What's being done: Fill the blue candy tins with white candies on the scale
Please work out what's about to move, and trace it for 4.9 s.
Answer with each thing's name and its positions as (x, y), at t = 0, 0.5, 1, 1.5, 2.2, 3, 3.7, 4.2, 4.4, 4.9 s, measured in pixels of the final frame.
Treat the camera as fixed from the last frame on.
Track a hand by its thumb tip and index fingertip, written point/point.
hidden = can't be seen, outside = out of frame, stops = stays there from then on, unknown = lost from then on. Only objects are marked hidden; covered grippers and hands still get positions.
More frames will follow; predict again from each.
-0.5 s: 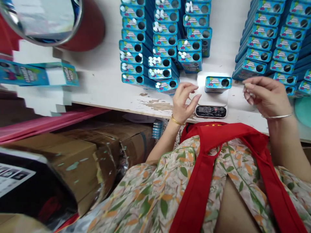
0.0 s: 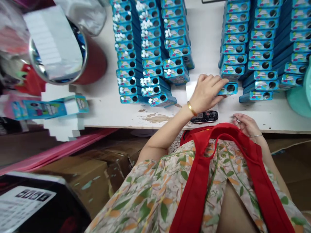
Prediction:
blue candy tin: (227, 89) (229, 81) stops
blue candy tin: (175, 73) (169, 70) (185, 75) (202, 91) stops
left hand: (226, 97)/(226, 82) (202, 79)/(198, 70) (190, 83)/(186, 82) (199, 94)/(198, 81) (175, 103)/(176, 101) (197, 100)/(195, 86) (211, 106)/(212, 78) (182, 104)/(188, 86) (180, 104)/(189, 86) (185, 105)/(189, 96)
right hand: (236, 117)/(235, 116) (235, 116)/(234, 115) (229, 120)/(230, 116) (231, 119)/(231, 116) (212, 93)/(213, 93) (207, 87)/(206, 89) (229, 88)/(223, 77) outside outside outside

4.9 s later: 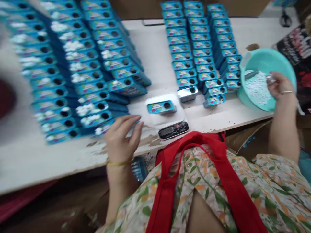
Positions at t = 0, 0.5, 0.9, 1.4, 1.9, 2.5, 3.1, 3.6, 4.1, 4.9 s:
left hand: (145, 125)/(147, 115) (145, 133)/(146, 127) (145, 132)/(147, 127) (139, 130)/(142, 126) (141, 128)/(144, 124) (141, 127)/(144, 124) (140, 127)/(144, 123) (140, 127)/(144, 123) (144, 126)/(145, 116) (151, 118)/(145, 101)
right hand: (271, 71)/(273, 77) (166, 98)/(161, 97) (168, 102)/(164, 105) (168, 95)/(172, 94) (168, 104)/(164, 103) (157, 96)/(163, 98) (162, 103)/(166, 102) (161, 97)/(162, 95) (193, 112)/(197, 110) (164, 107)/(170, 107)

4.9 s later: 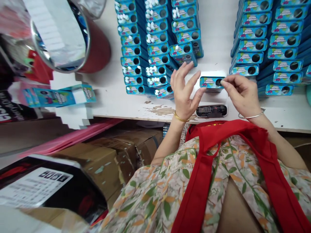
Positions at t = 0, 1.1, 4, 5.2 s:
left hand: (203, 92)/(201, 72) (208, 93)/(206, 71) (190, 86)/(195, 76) (207, 91)/(203, 69)
right hand: (223, 83)/(223, 86) (239, 106)/(240, 107) outside (246, 104)/(242, 105)

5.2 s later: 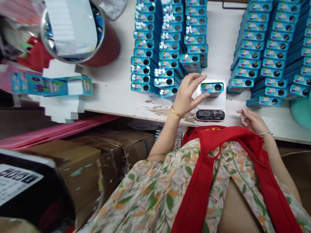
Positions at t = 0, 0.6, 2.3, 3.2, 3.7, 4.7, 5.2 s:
blue candy tin: (212, 88) (243, 96) (244, 92) stops
left hand: (209, 95)/(207, 77) (243, 102)/(248, 93) unknown
right hand: (242, 110)/(238, 112) (245, 117)/(241, 119) (237, 119)/(239, 122) (222, 92)/(226, 94) (226, 83)/(222, 82) (292, 99)/(300, 91) unknown

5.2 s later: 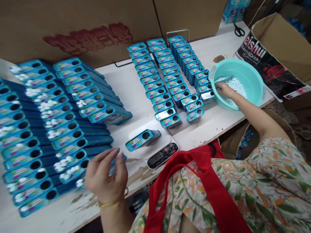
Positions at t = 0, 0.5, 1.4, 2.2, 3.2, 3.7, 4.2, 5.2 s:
left hand: (124, 155)/(118, 148) (122, 157)/(121, 151) (117, 168)/(122, 163) (119, 166)/(124, 160) (120, 164)/(126, 158) (120, 162)/(125, 156) (132, 154)/(121, 146) (129, 156)/(128, 150)

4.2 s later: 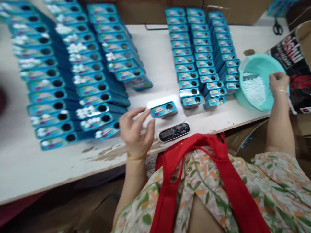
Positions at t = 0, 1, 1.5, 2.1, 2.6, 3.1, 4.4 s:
blue candy tin: (163, 110) (163, 110) (163, 110) (163, 110) (163, 110) (163, 110) (176, 115)
handful of white candies: hidden hidden hidden (189, 89) (182, 94) (175, 98) (187, 123)
left hand: (155, 121)/(152, 109) (151, 122)/(156, 114) (143, 124)/(146, 117) (150, 126)/(151, 120) (149, 127)/(152, 123) (147, 126)/(150, 121) (173, 119)/(170, 109)

